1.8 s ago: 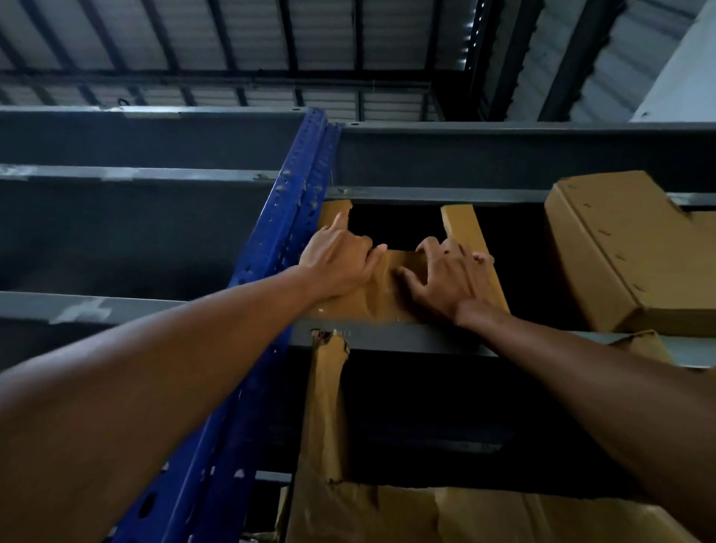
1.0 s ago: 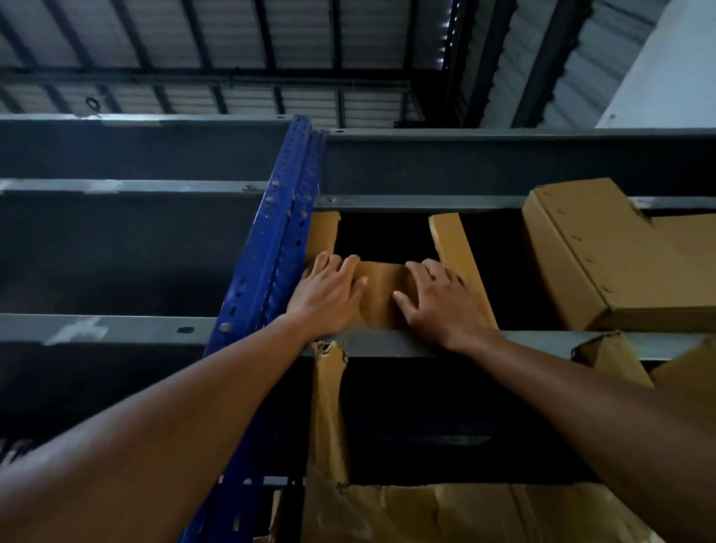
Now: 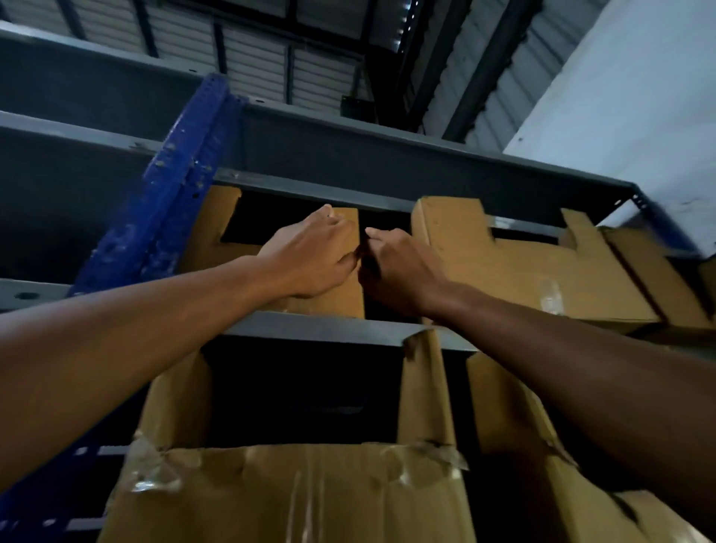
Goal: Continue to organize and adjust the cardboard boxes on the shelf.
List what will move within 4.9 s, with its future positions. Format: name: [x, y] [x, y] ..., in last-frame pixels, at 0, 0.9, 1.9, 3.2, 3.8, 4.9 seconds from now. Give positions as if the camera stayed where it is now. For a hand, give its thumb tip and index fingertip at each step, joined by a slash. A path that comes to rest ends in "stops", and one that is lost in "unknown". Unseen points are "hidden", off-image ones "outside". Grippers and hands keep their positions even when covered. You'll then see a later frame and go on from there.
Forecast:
wide cardboard box with shallow notch: [526, 272] [526, 272] [503, 281] [472, 282] [407, 271] [407, 271]
orange-brown cardboard box with deep cutout: [660, 286] [660, 286] [660, 286] [660, 286] [660, 286] [701, 313]
left hand: [360, 249]/[355, 231] [553, 255]/[534, 243] [532, 258]/[502, 255] [517, 277]/[495, 250] outside outside/[688, 314]
right hand: [357, 264]/[359, 248] [563, 268]/[564, 227] [537, 269]/[540, 258] [528, 295]/[528, 258] [708, 258]/[701, 258] outside

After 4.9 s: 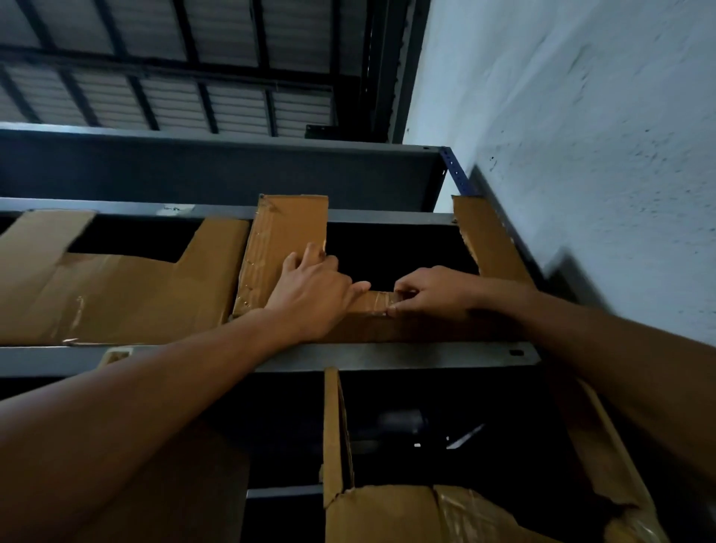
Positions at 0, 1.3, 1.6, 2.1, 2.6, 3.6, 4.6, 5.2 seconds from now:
orange-brown cardboard box with deep cutout: [378, 293] [386, 311] [383, 310] [385, 315] [387, 313] [378, 300] stops
taped cardboard box with jagged torn front: [447, 509] [447, 509] [447, 509] [447, 509] [447, 509] [447, 509] outside outside
left hand: [364, 280]/[346, 296] [380, 313]/[365, 333] [379, 312]/[368, 327] [380, 320]/[373, 334] [381, 314]/[376, 326] [431, 379]/[419, 365] outside/[421, 512] outside/[422, 504]
right hand: [386, 308]/[398, 308] [400, 329]/[430, 336] [400, 325]/[428, 336] [407, 321]/[418, 332] [412, 317]/[418, 328] [443, 381]/[436, 344] outside outside

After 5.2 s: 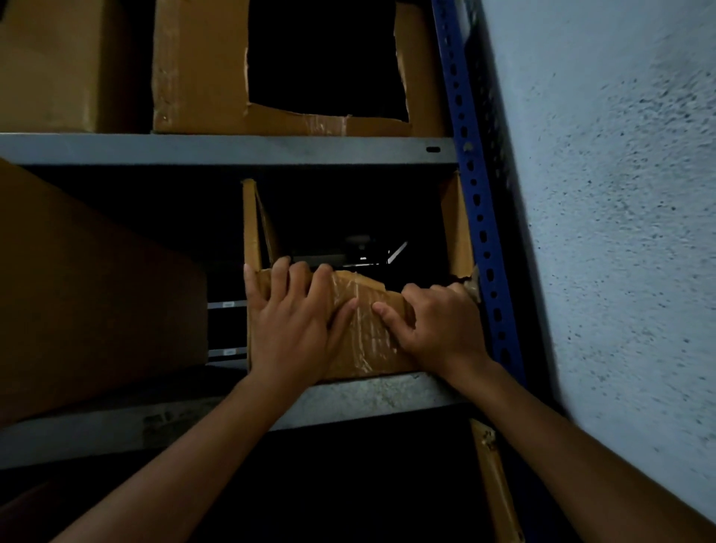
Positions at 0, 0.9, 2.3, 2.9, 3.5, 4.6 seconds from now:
taped cardboard box with jagged torn front: [364, 319] [358, 291] stops
stapled cardboard box with U-shaped cutout: [89, 297] [89, 297] outside outside outside outside
left hand: [351, 299]/[321, 278] [213, 315]/[208, 246] outside outside outside outside
right hand: [381, 299]/[412, 313] [274, 329]/[303, 246] outside outside outside outside

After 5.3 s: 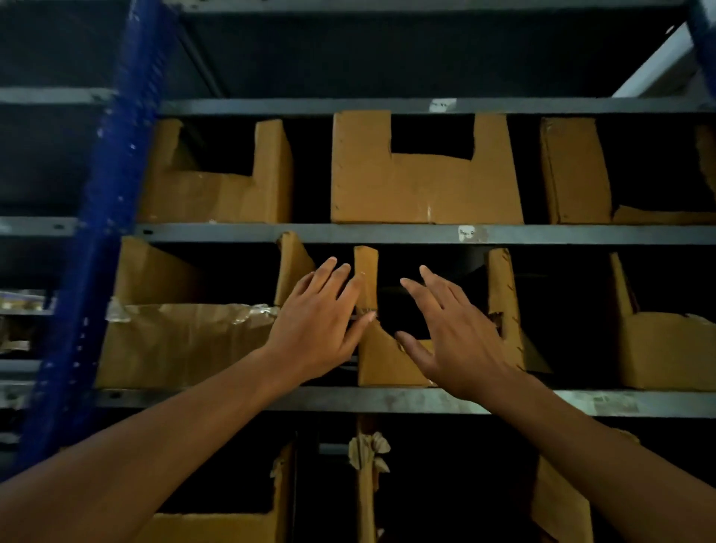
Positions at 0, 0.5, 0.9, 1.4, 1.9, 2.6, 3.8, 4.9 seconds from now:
cardboard box with clear-taped corners: [190, 336] [190, 336] [190, 336] [212, 341] [180, 340] [188, 341] stops
cardboard box with black printed text: [207, 526] [207, 526] [207, 526] [207, 526] [207, 526] [207, 526] [207, 526] [179, 536]
left hand: [372, 310]/[356, 276] [254, 307]/[248, 280] [178, 309]/[180, 296] [197, 308]/[187, 322] [167, 302]/[154, 320] [174, 304]/[157, 324] [147, 369]/[154, 340] [162, 476]/[131, 518]
right hand: [396, 331]/[404, 277] [290, 327]/[293, 274] [196, 317]/[206, 275] [219, 312]/[244, 325] [195, 304]/[212, 327] [202, 307]/[215, 323] [193, 367]/[211, 329] [198, 481]/[214, 517]

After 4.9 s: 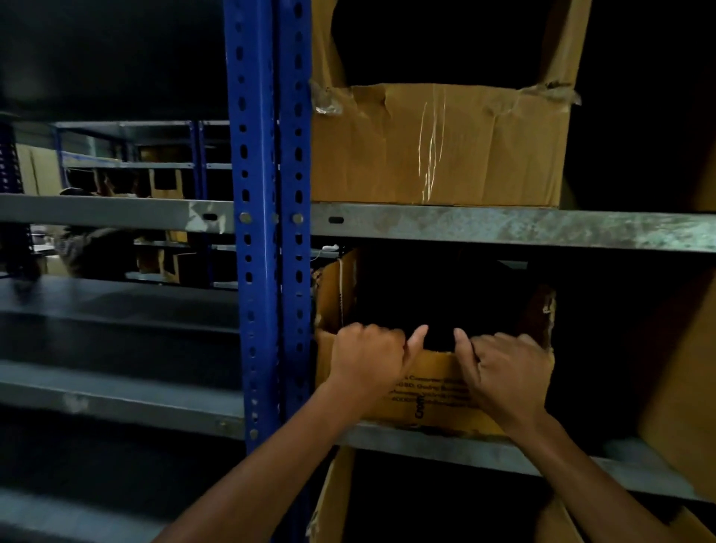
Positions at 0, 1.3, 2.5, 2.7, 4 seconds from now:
cardboard box with black printed text: [434, 381] [423, 375] [397, 365] stops
cardboard box with crumpled top corners: [682, 381] [682, 381] [682, 381] [682, 381] outside
left hand: [416, 321]/[382, 360] [400, 364]/[383, 326] outside outside outside
right hand: [458, 329]/[478, 367] [451, 390]/[469, 331] outside outside outside

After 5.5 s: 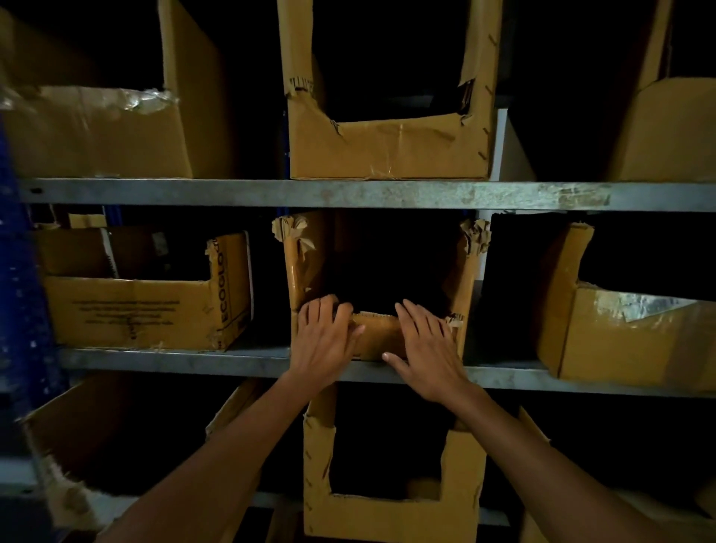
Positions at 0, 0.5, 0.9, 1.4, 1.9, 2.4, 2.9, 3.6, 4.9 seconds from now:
cardboard box with crumpled top corners: [378, 330] [519, 312] stops
cardboard box with barcode label: [638, 334] [638, 334] [638, 334] [638, 334] [657, 341] [682, 341] [693, 331] outside outside
left hand: [357, 323]/[345, 311] [439, 280]/[419, 259] [606, 290]/[571, 261] [704, 311]/[683, 280] [663, 284]/[636, 303] [672, 277]/[651, 307] [677, 273]/[650, 302] [675, 310]/[649, 279] [711, 424]/[666, 379]
right hand: [382, 350]/[400, 301] [434, 304]/[464, 239] [616, 320]/[666, 235] outside outside/[715, 307] outside outside outside outside

